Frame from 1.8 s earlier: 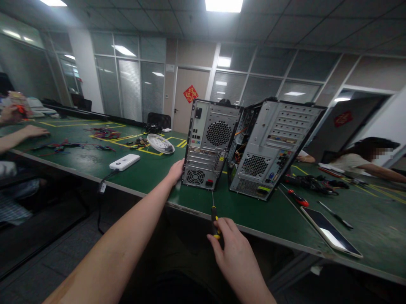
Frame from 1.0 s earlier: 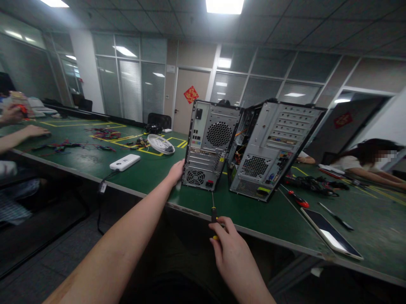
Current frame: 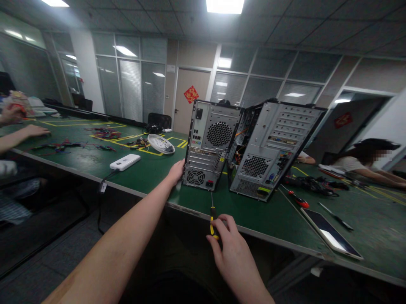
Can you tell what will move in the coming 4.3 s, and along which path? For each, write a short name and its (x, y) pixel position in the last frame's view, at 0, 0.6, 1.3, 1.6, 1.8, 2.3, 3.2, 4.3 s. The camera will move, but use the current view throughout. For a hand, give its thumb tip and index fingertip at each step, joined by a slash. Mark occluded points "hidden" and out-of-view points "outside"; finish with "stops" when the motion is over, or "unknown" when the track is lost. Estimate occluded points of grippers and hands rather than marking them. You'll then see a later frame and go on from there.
right hand: (213, 234)/(208, 226) (221, 240)/(207, 229) (217, 239)/(209, 228) (216, 238)/(209, 229) (215, 237)/(210, 229) (212, 235)/(210, 228) (216, 238)/(206, 227) (211, 235)/(204, 228)

